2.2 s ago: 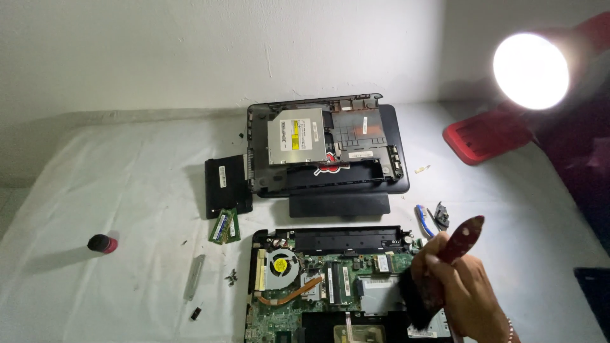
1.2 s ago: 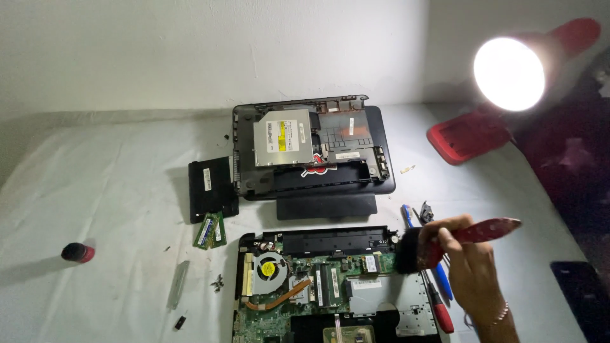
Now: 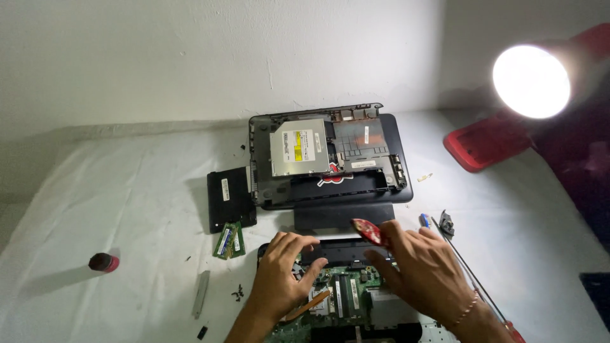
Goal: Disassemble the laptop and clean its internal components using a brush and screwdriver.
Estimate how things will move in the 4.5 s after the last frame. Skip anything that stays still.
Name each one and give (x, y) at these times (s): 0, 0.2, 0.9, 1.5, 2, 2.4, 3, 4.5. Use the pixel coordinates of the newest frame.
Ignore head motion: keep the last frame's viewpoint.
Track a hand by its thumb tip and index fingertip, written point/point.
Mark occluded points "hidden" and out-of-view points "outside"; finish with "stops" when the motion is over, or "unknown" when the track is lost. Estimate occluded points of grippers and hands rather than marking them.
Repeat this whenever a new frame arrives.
red-handled paintbrush: (383, 238) (356, 255) (334, 224) (260, 262) (231, 233) (236, 225) (228, 229) (309, 276)
screwdriver with red and black handle: (452, 304) (452, 304) (452, 304) (455, 314) (485, 300) (420, 277) (408, 267) hidden
left hand: (324, 261)/(319, 243) (335, 275)/(317, 224) (299, 252)/(301, 235) (225, 224)/(242, 222) (211, 215)/(224, 205) (220, 215)/(238, 208) (207, 215)/(225, 209) (320, 255)/(305, 231)
right hand: (367, 253)/(385, 249) (344, 263)/(356, 253) (427, 234)/(432, 225) (448, 331)/(457, 318) (505, 309)/(496, 305) (435, 277)/(435, 268) (407, 277)/(414, 259) (386, 273)/(392, 265)

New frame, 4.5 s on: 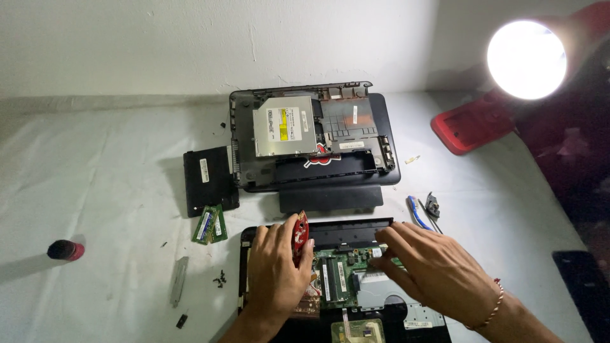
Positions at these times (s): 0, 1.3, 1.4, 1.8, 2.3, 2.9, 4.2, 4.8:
screwdriver with red and black handle: hidden (395, 250) (397, 251) (409, 249) (422, 246) (449, 214) (429, 249) (429, 244)
small wireless card: (376, 253) (376, 253) (376, 253) (376, 253) (376, 253) (376, 253) (372, 239) (352, 233)
left hand: (310, 242)/(295, 217) (372, 262)/(369, 250) (373, 261)/(370, 252) (374, 261)/(365, 254) (379, 268)/(379, 237) (260, 270)/(261, 260) (368, 256)/(361, 238) (349, 245)/(350, 221)
right hand: (381, 261)/(387, 252) (391, 263)/(383, 247) (383, 262)/(388, 245) (393, 258)/(399, 248) (412, 251)/(415, 242) (464, 218)/(466, 197) (415, 244)/(412, 261) (418, 241)/(411, 258)

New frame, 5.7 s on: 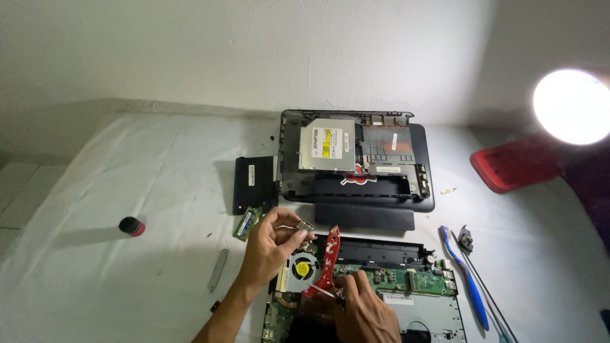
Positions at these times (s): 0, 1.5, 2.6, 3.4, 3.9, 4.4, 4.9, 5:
red-handled paintbrush: (323, 284) (390, 255) (440, 280) (459, 276) (461, 282) (474, 265) (476, 264) (483, 265)
right hand: (319, 297)/(339, 289) (377, 261)/(383, 266) (430, 278)/(430, 281) (450, 274)/(444, 282) (456, 272)/(445, 275) (469, 260)/(461, 262) (474, 258)/(465, 264) (483, 257)/(470, 259)

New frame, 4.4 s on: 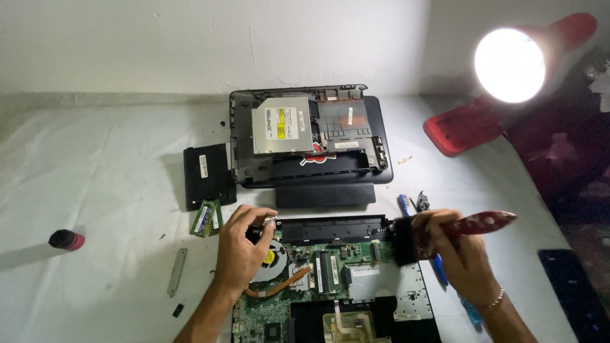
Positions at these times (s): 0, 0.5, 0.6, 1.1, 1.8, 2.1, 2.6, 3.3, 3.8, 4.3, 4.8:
red-handled paintbrush: (443, 232) (445, 230) (451, 230) (447, 223) (498, 238) (484, 278) (434, 279) (444, 289) (472, 304) (471, 304) (499, 289)
screwdriver with red and black handle: hidden hidden hidden hidden hidden hidden hidden hidden hidden (515, 323) (534, 315)
small wireless card: (270, 220) (266, 221) (266, 221) (267, 223) (265, 220) (265, 214) (189, 228) (192, 232) stops
left hand: (272, 224)/(275, 214) (270, 225)/(273, 216) (271, 226)/(273, 217) (270, 226)/(273, 217) (270, 223)/(270, 214) (267, 221)/(264, 206) (189, 233)/(185, 221) (212, 230)/(204, 211) (376, 272)/(370, 222) (389, 258)/(380, 223) (399, 271)/(398, 238)
right hand: (438, 227)/(431, 230) (443, 224)/(435, 231) (451, 222)/(439, 226) (446, 218)/(431, 215) (501, 229)/(497, 218) (493, 271)/(486, 256) (457, 283)/(447, 265) (459, 278)/(444, 270) (485, 298)/(478, 287) (485, 298)/(478, 289) (516, 284)/(511, 274)

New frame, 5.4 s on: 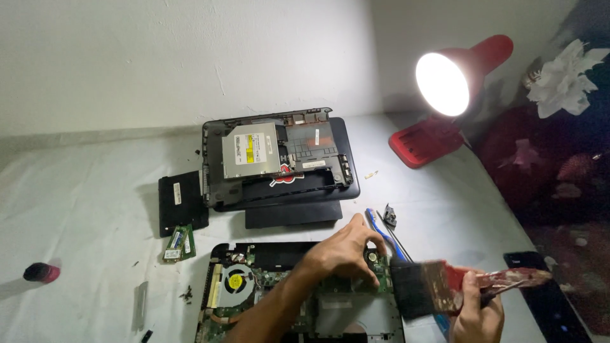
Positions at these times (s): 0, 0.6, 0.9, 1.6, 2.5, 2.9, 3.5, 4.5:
red-handled paintbrush: (459, 287) (456, 292) (434, 299) (435, 282) (197, 306) (108, 315) (93, 326) (411, 253)
screwdriver with red and black handle: (494, 293) (482, 295) (477, 296) hidden hidden hidden hidden hidden
left hand: (379, 290)/(384, 258) (379, 296)/(386, 262) (375, 291)/(379, 259) (372, 284)/(374, 248) (278, 271)/(280, 237) (221, 259)/(222, 251) (228, 257)/(222, 238) (298, 318)/(294, 251)
right hand: (469, 277)/(456, 276) (481, 278)/(470, 283) (452, 282)/(441, 291) (433, 264)/(427, 261) unknown

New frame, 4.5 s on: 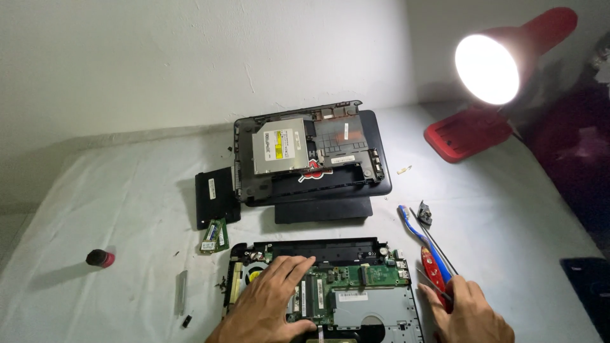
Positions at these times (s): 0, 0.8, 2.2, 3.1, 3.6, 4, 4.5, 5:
red-handled paintbrush: (438, 281) (417, 287) (417, 287) (417, 287) (417, 287) hidden hidden hidden
screwdriver with red and black handle: hidden (474, 308) (420, 298) hidden hidden hidden hidden hidden
laptop chassis with exposed motherboard: (319, 297) (319, 297) (319, 287) (318, 289) (314, 291) (338, 288) (342, 290) (343, 303)
left hand: (317, 329)/(314, 258) (317, 320)/(313, 257) (334, 287)/(328, 228) (328, 291)/(325, 232) (313, 291)/(323, 233) (328, 292)/(328, 233) (352, 321)/(343, 290) outside/(357, 275)
right hand: (417, 294)/(450, 292) (461, 307)/(472, 305) (395, 310)/(419, 286) (400, 288)/(418, 261) (400, 288)/(418, 268) (423, 289)/(432, 269) (439, 274)/(448, 263) (474, 244)/(437, 256)

